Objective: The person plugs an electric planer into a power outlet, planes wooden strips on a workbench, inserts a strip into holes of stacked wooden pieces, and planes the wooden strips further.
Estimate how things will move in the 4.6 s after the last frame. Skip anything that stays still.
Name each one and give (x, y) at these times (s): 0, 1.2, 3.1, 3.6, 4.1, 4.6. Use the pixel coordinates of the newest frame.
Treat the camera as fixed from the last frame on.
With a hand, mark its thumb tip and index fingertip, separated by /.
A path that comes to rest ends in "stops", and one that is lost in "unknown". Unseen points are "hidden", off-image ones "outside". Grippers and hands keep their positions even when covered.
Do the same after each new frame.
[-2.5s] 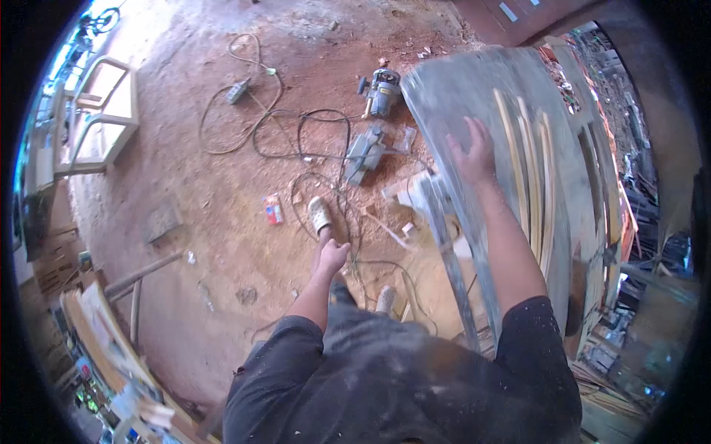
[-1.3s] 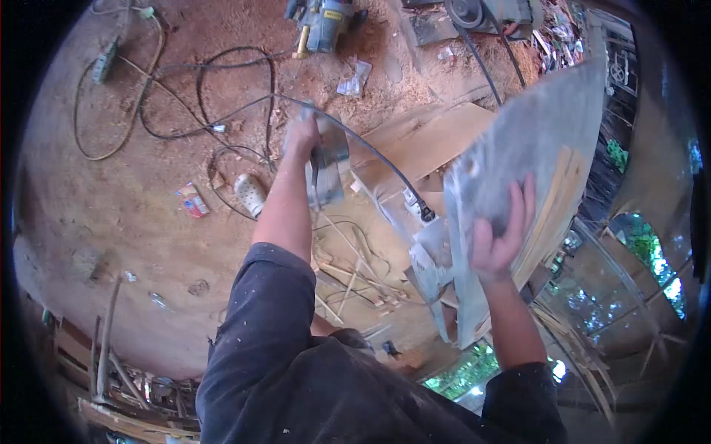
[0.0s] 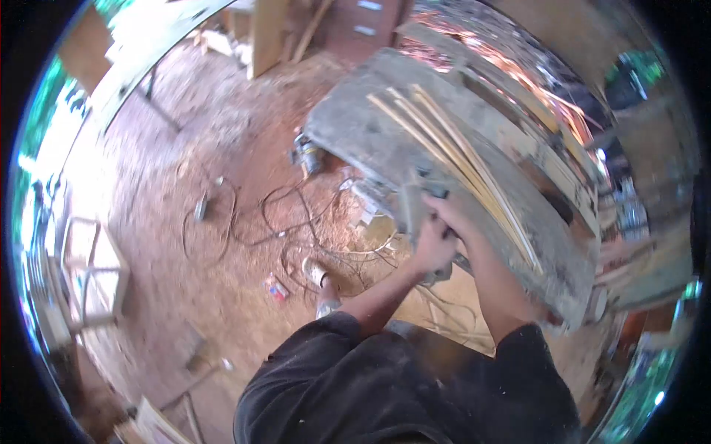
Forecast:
grey-blue electric planer: (425, 213) (417, 164) (495, 183) stops
black planer power cord: (322, 231) (322, 231) (344, 318) (287, 312) (331, 319) (305, 342)
left hand: (453, 226)/(460, 217) (419, 260)/(410, 260) (351, 316)/(336, 318) (267, 349)/(264, 346) (329, 330)/(319, 326) (304, 345)/(295, 346)
right hand: (425, 194)/(431, 199) (432, 162)/(433, 156) (505, 260)/(505, 266) (482, 285)/(482, 277) (436, 294)/(434, 290) (412, 303)/(409, 286)

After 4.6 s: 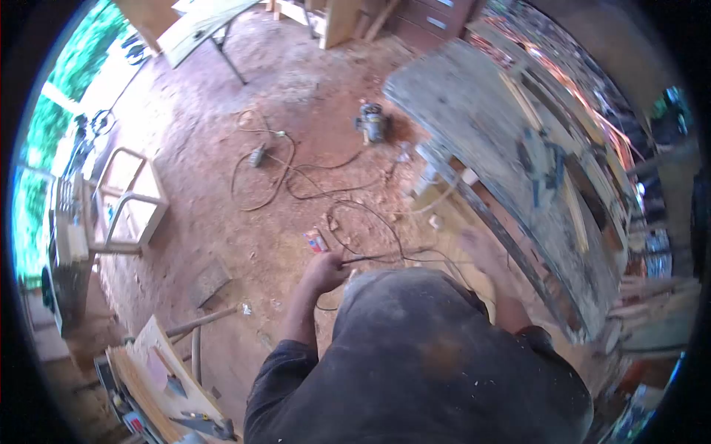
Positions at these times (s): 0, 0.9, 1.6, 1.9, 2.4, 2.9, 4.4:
black planer power cord: (353, 261) (350, 276) (341, 294) (383, 266) (458, 213) (477, 221) (473, 212)
left hand: (350, 266)/(340, 267) (353, 279)/(342, 280) (330, 296)/(327, 301) (383, 258)/(382, 255) (462, 236)/(460, 233) (426, 196)/(418, 201) (434, 169)/(442, 169)
right hand: (459, 243)/(458, 229) (461, 177)/(463, 185) (468, 247)/(473, 244) (448, 231)/(446, 234) (457, 198)/(451, 205) (488, 189)/(481, 187) (469, 172)/(463, 177)

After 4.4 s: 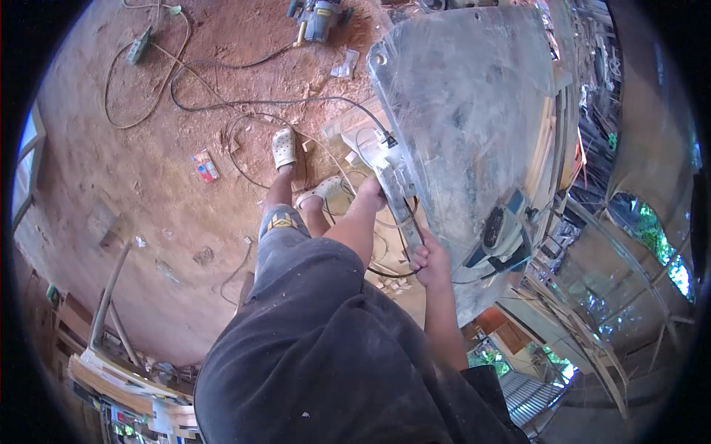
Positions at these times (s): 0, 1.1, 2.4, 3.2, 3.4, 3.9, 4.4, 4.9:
black planer power cord: (405, 274) (389, 240) (392, 242) (393, 242) (392, 242) (396, 243) stops
left hand: (384, 165)/(395, 167) (352, 126)/(347, 129) (374, 134)/(376, 130) (375, 131)/(372, 126) (374, 131)/(373, 125) (378, 130)/(380, 126) (381, 132)/(384, 126) (379, 138)/(379, 133)
right hand: (427, 236)/(417, 226) (472, 109)/(490, 109) (471, 107)/(485, 106) stops

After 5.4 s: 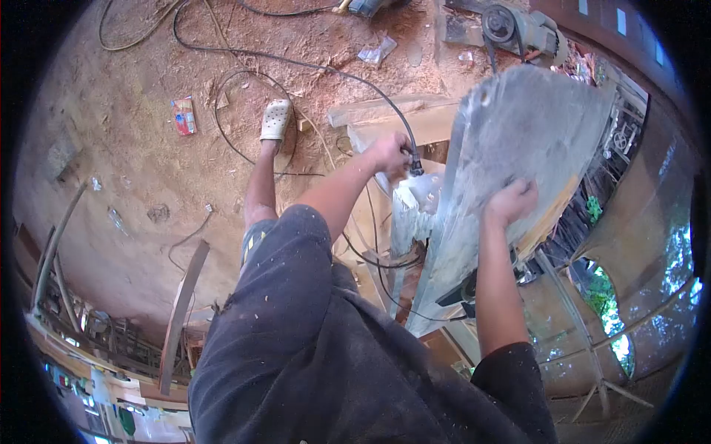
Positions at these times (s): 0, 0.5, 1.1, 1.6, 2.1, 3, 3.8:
grey-blue electric planer: (467, 292) (467, 292) (467, 292) (467, 292) (467, 292) (467, 292) (485, 306)
black planer power cord: (383, 265) (374, 265) (398, 251) (361, 262) (356, 248) (396, 317) (396, 317)
left hand: (409, 159)/(410, 151) (370, 226)/(363, 222) (394, 276)/(383, 272) (342, 277)/(326, 276) (310, 220)/(305, 217) (240, 290)/(226, 276) (479, 285)/(476, 279)
right hand: (522, 177)/(531, 179) (516, 180)/(528, 181) (492, 208)/(508, 198) (492, 209)/(509, 200) (492, 209)/(510, 200) (417, 328)/(417, 323) (496, 322)/(484, 320)

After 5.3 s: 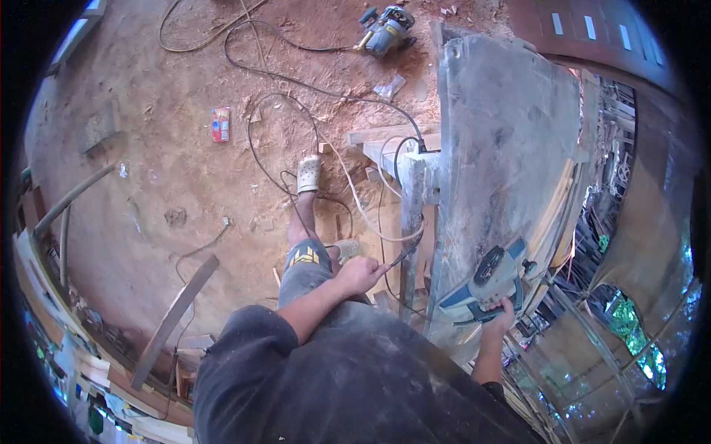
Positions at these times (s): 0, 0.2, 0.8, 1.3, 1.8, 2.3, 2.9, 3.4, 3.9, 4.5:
black planer power cord: (398, 261) (379, 244) (390, 236) (390, 236) (390, 236) (390, 236) (388, 236) (383, 231) (384, 238) (390, 236)
black router power cord with plug: (306, 85) (306, 85) (306, 85) (306, 85) (325, 65) (315, 67) (293, 73) stops
left hand: (387, 264)/(373, 271) (354, 199)/(347, 204) (399, 128)/(388, 132) (414, 129)/(409, 131) (420, 130)/(414, 129) (419, 131)/(407, 129) (420, 140)/(413, 141) (417, 141)/(412, 140) (425, 148)/(418, 147) (386, 206)/(374, 206)

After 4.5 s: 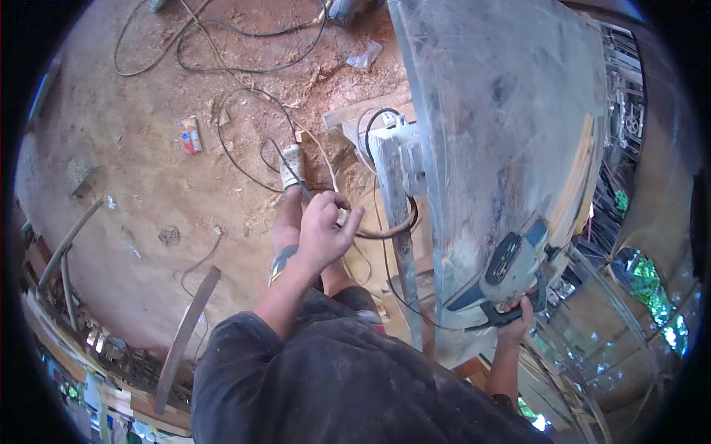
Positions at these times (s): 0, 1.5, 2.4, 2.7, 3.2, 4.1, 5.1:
grey-blue electric planer: (505, 272) (531, 295) (534, 250) (530, 252) (537, 263) (486, 325) (456, 316)
black planer power cord: (375, 236) (339, 271) (376, 260) (379, 260) (400, 259) stops
left hand: (359, 207)/(343, 208) (315, 252)/(307, 242) (401, 115)/(398, 101) (414, 110)/(419, 97) (347, 76)/(337, 84) (495, 299)/(487, 292) (468, 276)/(466, 282)
right hand: (525, 296)/(527, 286) (561, 295)/(546, 297) (555, 267)/(552, 269) (553, 270)/(550, 276) (554, 272)/(553, 274) (464, 349)/(465, 335) (440, 334)/(447, 317)

